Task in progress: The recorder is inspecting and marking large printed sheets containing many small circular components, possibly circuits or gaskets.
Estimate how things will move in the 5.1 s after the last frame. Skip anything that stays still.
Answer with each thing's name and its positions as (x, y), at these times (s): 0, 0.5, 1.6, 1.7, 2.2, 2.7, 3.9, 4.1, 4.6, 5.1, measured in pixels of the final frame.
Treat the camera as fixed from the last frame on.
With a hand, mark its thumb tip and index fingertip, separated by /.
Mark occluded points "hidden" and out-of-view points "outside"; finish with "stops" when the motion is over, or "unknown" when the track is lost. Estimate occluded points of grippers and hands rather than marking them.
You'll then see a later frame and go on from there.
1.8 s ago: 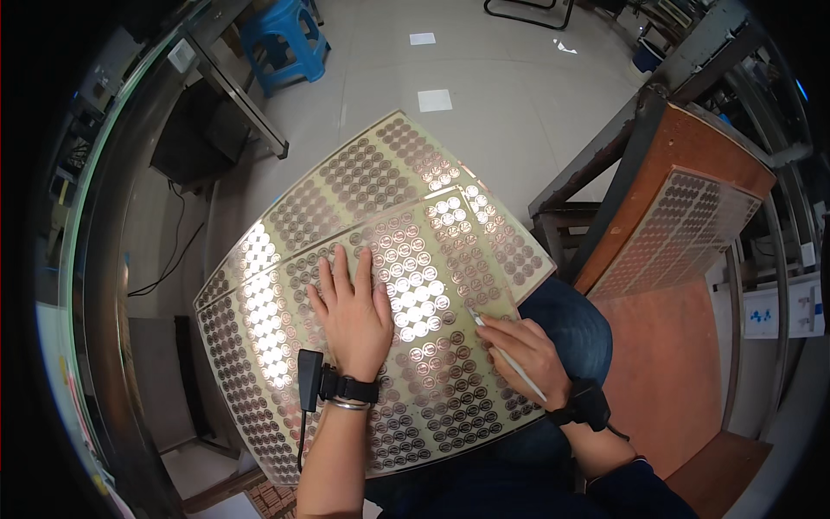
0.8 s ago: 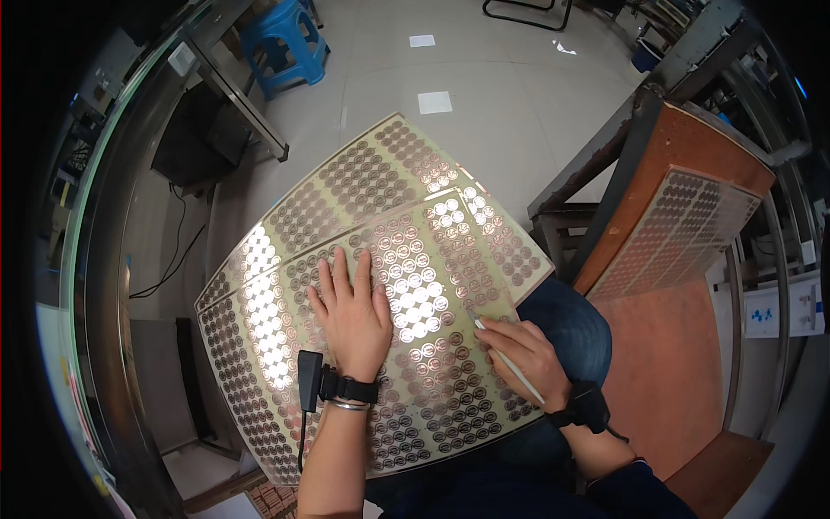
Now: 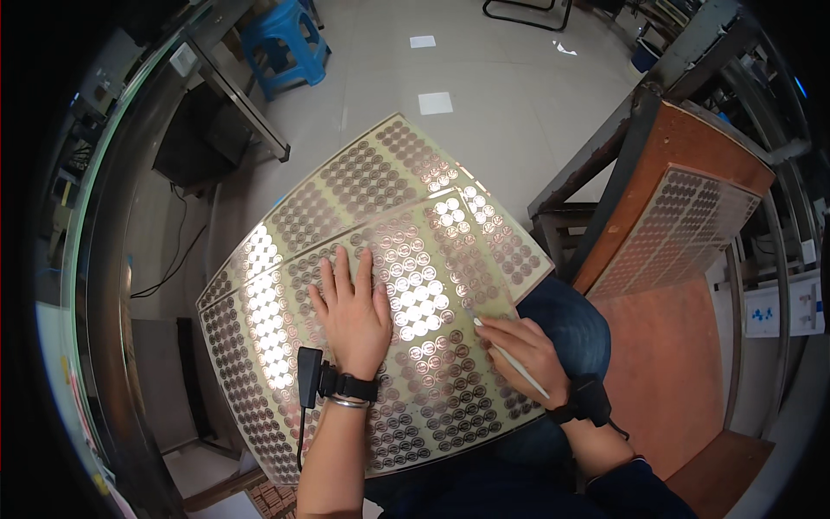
white pen-shaped craft knife: (510, 358) (521, 376) stops
right hand: (495, 352)/(484, 331) (505, 371)/(495, 356) (502, 372)/(491, 357) (502, 372)/(492, 357) (499, 372)/(488, 357) (502, 371)/(490, 358) (499, 370)/(489, 350) stops

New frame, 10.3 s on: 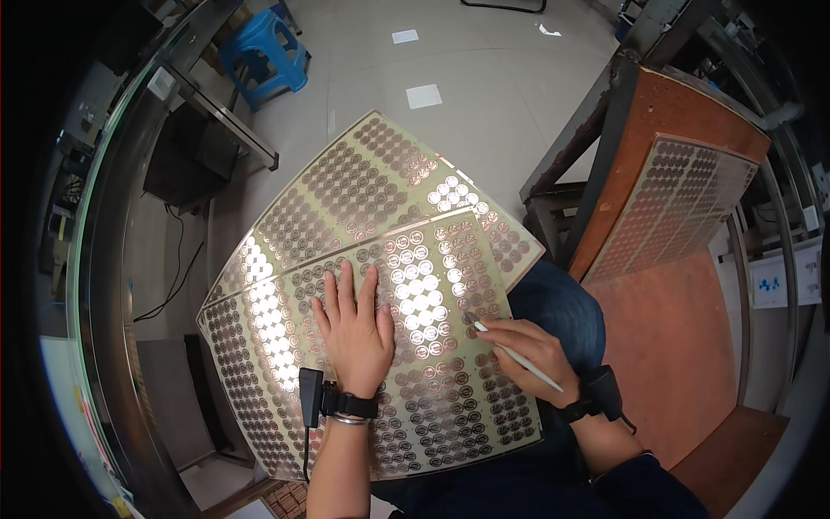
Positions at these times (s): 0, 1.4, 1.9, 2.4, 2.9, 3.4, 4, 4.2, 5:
white pen-shaped craft knife: (517, 357) (518, 350) (511, 346) (513, 341) (515, 342) (511, 339) (509, 337) stops
right hand: (497, 351)/(483, 334) (499, 347)/(481, 330) (493, 339)/(480, 322) (492, 335)/(478, 319) (495, 336)/(480, 320) (494, 335)/(480, 318) stops

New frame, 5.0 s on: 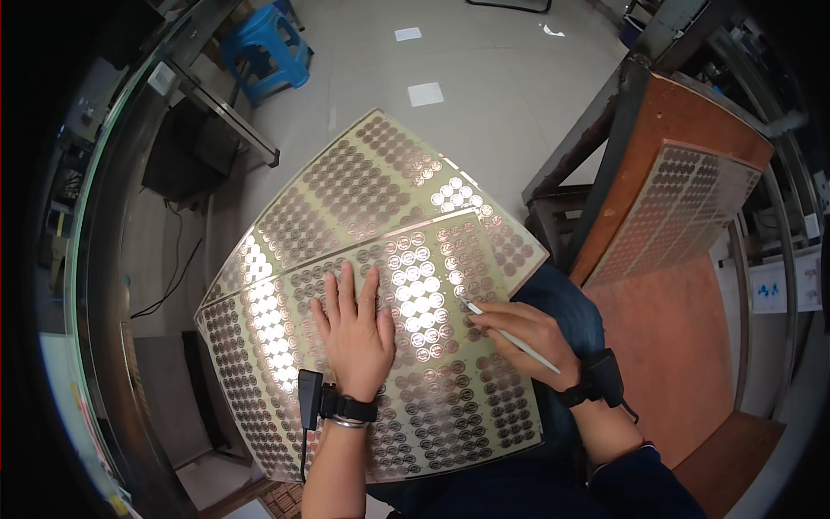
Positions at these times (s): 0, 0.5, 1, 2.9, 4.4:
white pen-shaped craft knife: (512, 337) (518, 337) (517, 333) (525, 310) (525, 315)
right hand: (493, 333)/(477, 319) (499, 334)/(481, 320) (496, 330)/(480, 318) (501, 314)/(484, 305) (505, 317)/(484, 308)

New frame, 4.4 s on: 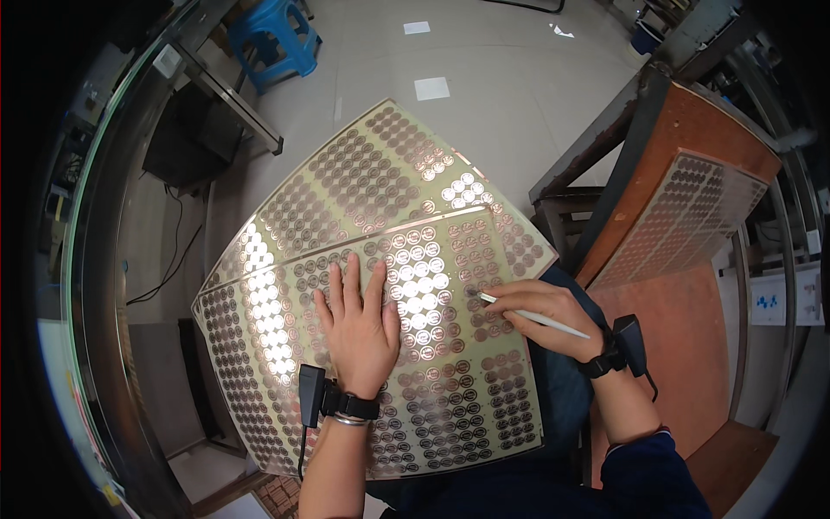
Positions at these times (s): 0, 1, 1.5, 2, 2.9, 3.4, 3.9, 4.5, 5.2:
white pen-shaped craft knife: (533, 315) (537, 288) (541, 285) (540, 282) (538, 293) (535, 300) (526, 316) (529, 311) (532, 306)
right hand: (512, 317)/(492, 307) (492, 294)/(490, 284) (483, 291)/(493, 284) stops

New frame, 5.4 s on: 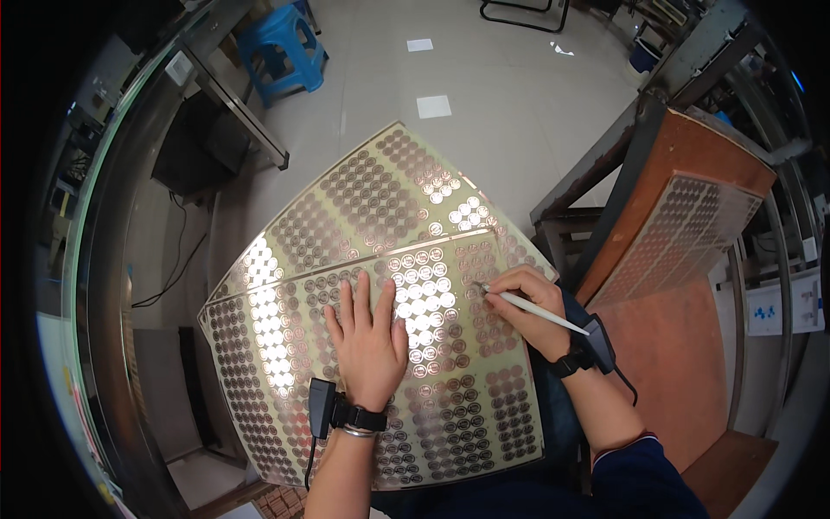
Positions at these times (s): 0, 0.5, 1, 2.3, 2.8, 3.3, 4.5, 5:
white pen-shaped craft knife: (538, 310) (532, 271) (529, 258) stops
right hand: (490, 298)/(495, 292) (485, 279)/(484, 268) (484, 280)/(489, 273) (481, 273)/(489, 269) (479, 268)/(488, 267) (480, 271)/(488, 269) (481, 269)/(490, 267) (481, 276)/(490, 271)

